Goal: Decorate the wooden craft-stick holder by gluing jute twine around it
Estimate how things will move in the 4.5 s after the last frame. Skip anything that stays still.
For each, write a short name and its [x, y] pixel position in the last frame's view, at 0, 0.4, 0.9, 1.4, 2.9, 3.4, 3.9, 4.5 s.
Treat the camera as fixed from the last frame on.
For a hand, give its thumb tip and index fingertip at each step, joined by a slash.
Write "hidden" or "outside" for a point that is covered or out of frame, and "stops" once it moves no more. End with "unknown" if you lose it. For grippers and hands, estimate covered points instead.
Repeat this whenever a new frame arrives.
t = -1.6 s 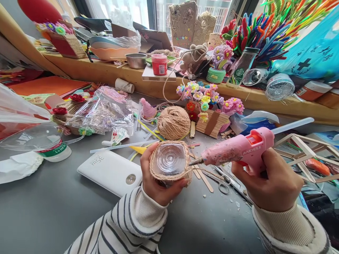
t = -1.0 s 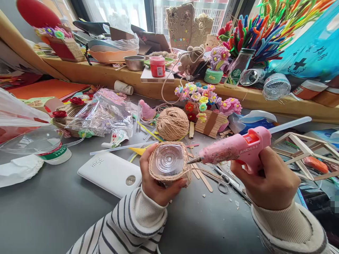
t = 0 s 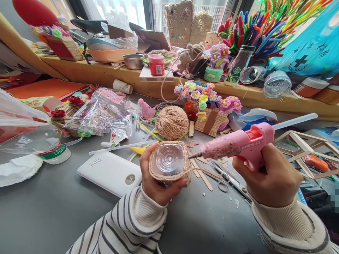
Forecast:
wooden craft-stick holder: [169, 162] [169, 163] [170, 164] [171, 164] [172, 164] [173, 165] [174, 166] [176, 167]
pink hot glue gun: [243, 144] [243, 144] [243, 143] [243, 141] [243, 138] stops
jute twine strand: [189, 170] [189, 171] [190, 172] [191, 173] [192, 175] [193, 176] [194, 178] [196, 180]
left hand: [185, 179]/[158, 144] [186, 180]/[158, 144] [186, 180]/[159, 144] [186, 181]/[160, 144] [186, 184]/[160, 145] [186, 185]/[161, 145] [186, 186]/[162, 146] [189, 190]/[167, 145]
right hand: [238, 151]/[253, 167] [239, 151]/[253, 167] [238, 150]/[253, 167] [237, 149]/[254, 166] [240, 147]/[255, 164] [240, 146]/[254, 164] [241, 147]/[249, 160] [236, 145]/[248, 158]

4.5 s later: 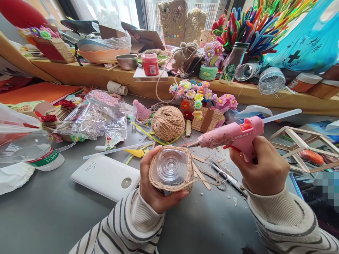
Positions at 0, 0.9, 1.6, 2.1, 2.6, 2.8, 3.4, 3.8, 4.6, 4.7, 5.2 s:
wooden craft-stick holder: [171, 169] [174, 176] [181, 176] [189, 179] [188, 180] [188, 182] [188, 178] [188, 180] [185, 176] [184, 179] [182, 177]
pink hot glue gun: [236, 135] [221, 140] [223, 145] stops
jute twine strand: [192, 181] [185, 177] [198, 176] [211, 169] [206, 172] [206, 174] [206, 171] [206, 170] [201, 169] [199, 172] [199, 167]
left hand: [186, 192]/[161, 147] [162, 184]/[157, 145] [173, 179]/[171, 144] [183, 171]/[185, 150] [183, 172]/[179, 146] [187, 174]/[175, 144] [185, 175]/[174, 144] [183, 177]/[176, 146] [188, 175]/[172, 144] [192, 178]/[170, 143] [189, 170]/[170, 143]
right hand: [232, 144]/[243, 156] [221, 146]/[224, 149] [202, 186]/[208, 179] [220, 174]/[218, 176] [215, 171]/[215, 179] [215, 171]/[214, 178] [210, 167]/[213, 175] [208, 167]/[216, 176] [190, 178]/[204, 182] [190, 179]/[203, 183] [205, 170]/[205, 171]

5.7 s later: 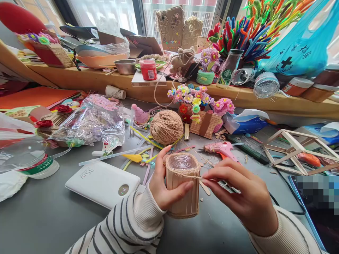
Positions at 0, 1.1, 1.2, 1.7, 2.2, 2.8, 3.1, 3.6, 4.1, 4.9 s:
wooden craft-stick holder: [182, 184] [184, 184] [184, 185] [184, 185] [183, 185] [183, 185] [183, 185] [183, 185] [181, 186] [179, 178]
jute twine strand: [198, 177] [201, 177] [201, 177] [201, 177] [200, 176] [201, 176] [201, 176] [200, 175] [200, 173] [198, 167]
left hand: [193, 183]/[170, 148] [196, 188]/[172, 146] [196, 189]/[171, 146] [188, 186]/[170, 147] [190, 182]/[171, 147] [188, 181]/[171, 147] [188, 181]/[171, 148] [190, 182]/[171, 148] [186, 177]/[170, 149] [182, 176]/[168, 146]
right hand: [205, 179]/[204, 182] [208, 177]/[205, 180] [209, 178]/[205, 180] [211, 177]/[202, 180] [211, 177]/[202, 179] [208, 176]/[204, 181] [208, 176]/[204, 182] [209, 177]/[204, 182] [209, 175]/[204, 175] [199, 179]/[199, 159]

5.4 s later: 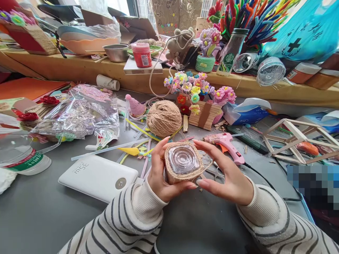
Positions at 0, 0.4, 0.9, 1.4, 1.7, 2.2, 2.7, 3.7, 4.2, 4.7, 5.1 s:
jute twine strand: [204, 168] [205, 174] [207, 177] [208, 178] stops
left hand: [195, 188]/[168, 139] [194, 194]/[169, 143] [190, 194]/[171, 143] [186, 189]/[171, 143] [187, 190]/[172, 144] [188, 189]/[172, 144] [185, 191]/[171, 143] [185, 191]/[172, 143] [186, 190]/[172, 143] [188, 189]/[175, 142] [189, 189]/[174, 142]
right hand: [195, 185]/[193, 142] [195, 193]/[194, 144] [199, 189]/[194, 144] [199, 187]/[193, 145] [199, 187]/[193, 145] [200, 187]/[194, 145] [199, 187]/[194, 145] [202, 187]/[198, 141] [206, 183]/[205, 159] [207, 182]/[208, 165] [207, 185]/[210, 175]

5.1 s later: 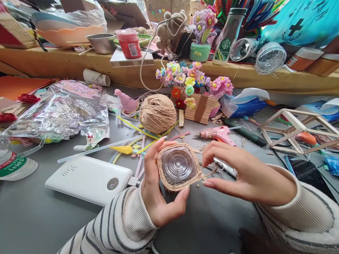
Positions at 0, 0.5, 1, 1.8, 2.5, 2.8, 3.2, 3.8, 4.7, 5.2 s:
right hand: [203, 182]/[206, 172] [206, 179]/[211, 181] [204, 175]/[208, 177] [201, 173]/[206, 175] [203, 184]/[203, 165] [200, 183]/[203, 164] [200, 184]/[206, 166] [200, 186]/[207, 169] [199, 184]/[208, 169] [200, 183]/[207, 168]

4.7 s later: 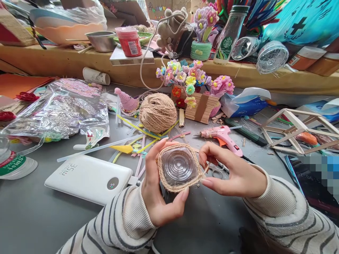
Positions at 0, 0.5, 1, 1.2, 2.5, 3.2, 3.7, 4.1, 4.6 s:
wooden craft-stick holder: [179, 168] [179, 167] [180, 167] [179, 167] [179, 168] [180, 168] [180, 167] [181, 195] [179, 194]
left hand: [182, 190]/[166, 141] [185, 186]/[165, 140] [186, 185]/[170, 139] [186, 185]/[169, 139] [186, 187]/[169, 139] [186, 187]/[170, 139] [191, 191]/[170, 138] [185, 190]/[173, 138] [179, 176]/[171, 139]
right hand: [200, 184]/[209, 168] [200, 183]/[207, 168] [200, 183]/[206, 168] [200, 183]/[208, 167] [189, 188]/[203, 164] [193, 189]/[203, 162] [194, 187]/[201, 161] [187, 188]/[204, 166] [189, 179]/[202, 163]

